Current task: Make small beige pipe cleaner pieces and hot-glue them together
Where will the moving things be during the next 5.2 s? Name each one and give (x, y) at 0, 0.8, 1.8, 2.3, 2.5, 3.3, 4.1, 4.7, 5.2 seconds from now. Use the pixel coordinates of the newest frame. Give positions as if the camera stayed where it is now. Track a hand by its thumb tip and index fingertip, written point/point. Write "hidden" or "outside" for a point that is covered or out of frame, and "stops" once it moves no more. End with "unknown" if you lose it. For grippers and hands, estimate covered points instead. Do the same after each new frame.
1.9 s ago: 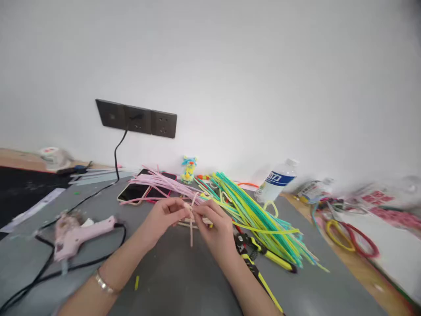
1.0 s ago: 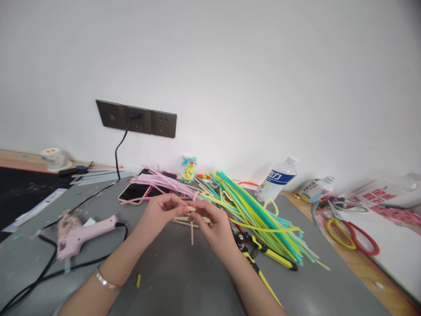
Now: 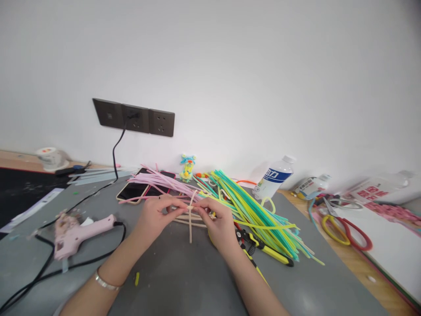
small folded beige pipe cleaner piece: (186, 208) (182, 200) (189, 209) (192, 209) stops
beige pipe cleaner with folded end: (190, 215) (192, 211) (204, 207) (201, 212) (202, 218) (209, 227) (209, 222) (208, 226) (204, 219)
left hand: (185, 208)/(186, 210) (182, 201)/(180, 202) (186, 206)/(187, 209) (190, 209)/(187, 210) (190, 210)/(185, 209) (191, 210)/(188, 211) (189, 208)/(188, 210) (190, 208)/(188, 210) (192, 209)/(191, 214)
right hand: (195, 206)/(191, 210) (195, 220)/(196, 225) (198, 206)/(193, 210) (202, 210)/(200, 216) (200, 209)/(198, 216) (204, 208)/(201, 214) (197, 208)/(198, 213) stops

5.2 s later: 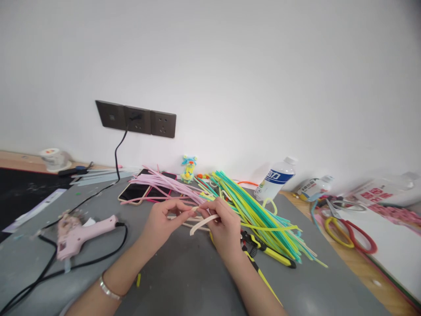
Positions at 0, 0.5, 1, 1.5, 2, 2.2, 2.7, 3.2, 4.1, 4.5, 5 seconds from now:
small folded beige pipe cleaner piece: (194, 209) (194, 207) (185, 218) (189, 241) (189, 241) (190, 242) (187, 218) (186, 207) (191, 206) stops
beige pipe cleaner with folded end: (206, 220) (206, 217) (234, 199) (216, 207) (206, 204) (225, 198) (224, 208) (215, 211) stops
left hand: (193, 210)/(192, 215) (192, 207)/(191, 208) (194, 221)/(194, 223) (196, 221)/(197, 220) (196, 223)/(190, 231) (192, 241)/(190, 237) (192, 219)/(191, 222) (190, 209)/(188, 208) (187, 206)/(188, 208) stops
right hand: (201, 207)/(201, 212) (199, 207)/(197, 209) (226, 192)/(208, 200) (220, 192)/(205, 204) (194, 209)/(197, 214) (209, 195)/(210, 198) (208, 198)/(210, 198) (197, 207)/(198, 211) stops

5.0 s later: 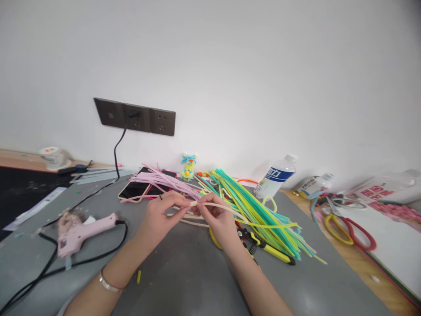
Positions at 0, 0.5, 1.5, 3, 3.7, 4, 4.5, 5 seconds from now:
small folded beige pipe cleaner piece: (192, 205) (192, 206) (191, 238) stops
beige pipe cleaner with folded end: (214, 205) (214, 210) (208, 215) (208, 207) (200, 213) (201, 209) (192, 210) (193, 210)
left hand: (186, 205)/(189, 208) (187, 208)/(189, 212) (191, 214)/(184, 221) (192, 204)/(186, 213) (198, 228)/(193, 233) (198, 218)/(187, 226) (193, 205)/(187, 213) (192, 203)/(190, 211)
right hand: (197, 203)/(199, 206) (198, 207)/(199, 211) (193, 211)/(191, 217) (198, 205)/(197, 209) (194, 221)/(194, 224) (195, 212)/(196, 214) stops

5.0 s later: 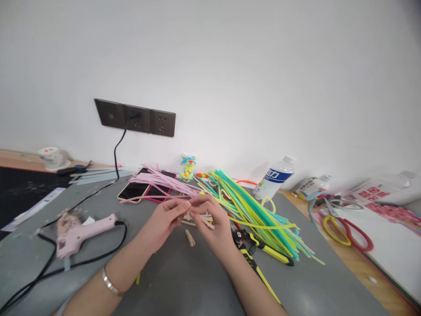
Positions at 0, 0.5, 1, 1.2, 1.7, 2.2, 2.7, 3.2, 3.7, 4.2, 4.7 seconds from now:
beige pipe cleaner with folded end: (192, 211) (198, 210) (197, 211) (196, 211) (195, 212) (196, 208) (193, 216) (192, 222) (189, 220) (188, 219) (187, 212)
left hand: (191, 204)/(189, 212) (192, 204)/(188, 212) (193, 208)/(188, 213) (193, 206)/(186, 211) (193, 208)/(188, 209) (193, 204)/(188, 207) (195, 215)/(187, 218) (194, 220)/(196, 227) (196, 218)/(189, 227) (195, 214)/(187, 224) (193, 206)/(189, 212)

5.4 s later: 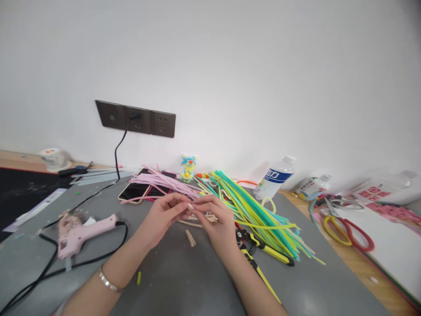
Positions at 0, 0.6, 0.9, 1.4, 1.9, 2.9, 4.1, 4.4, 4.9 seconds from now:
left hand: (191, 203)/(189, 203) (189, 211)/(193, 214) (192, 213)/(193, 211) (191, 208)/(192, 208) (189, 213)/(192, 214) (186, 214)/(194, 215) (195, 212)/(191, 215) (192, 206)/(186, 213) (190, 206)/(186, 213)
right hand: (194, 209)/(191, 212) (199, 205)/(200, 209) (199, 204)/(202, 210) (194, 207)/(196, 210) (194, 216)/(195, 220) (197, 206)/(197, 210) (197, 208)/(198, 213) (203, 200)/(196, 202) (194, 212)/(194, 218)

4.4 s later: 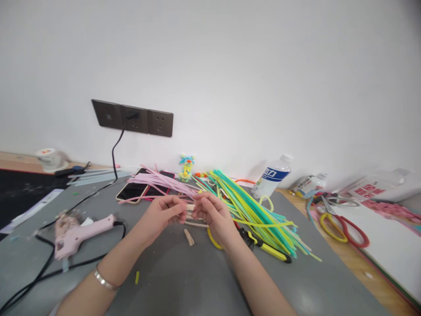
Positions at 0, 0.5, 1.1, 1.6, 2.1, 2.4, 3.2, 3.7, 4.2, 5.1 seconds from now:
left hand: (190, 206)/(184, 212) (188, 205)/(184, 212) (191, 207)/(187, 210) (192, 209)/(187, 213) (193, 209)/(185, 214) (193, 210)/(185, 215) (193, 211)/(189, 213) (188, 209)/(192, 206) (183, 207)/(189, 210) (184, 206)/(187, 211)
right hand: (201, 199)/(194, 201) (192, 211)/(192, 218) (194, 205)/(196, 211) (193, 212)/(193, 205) (192, 211)/(191, 215) (194, 208)/(193, 211) (194, 207)/(194, 209) (196, 202)/(198, 207) (196, 203)/(200, 211) (193, 206)/(194, 214)

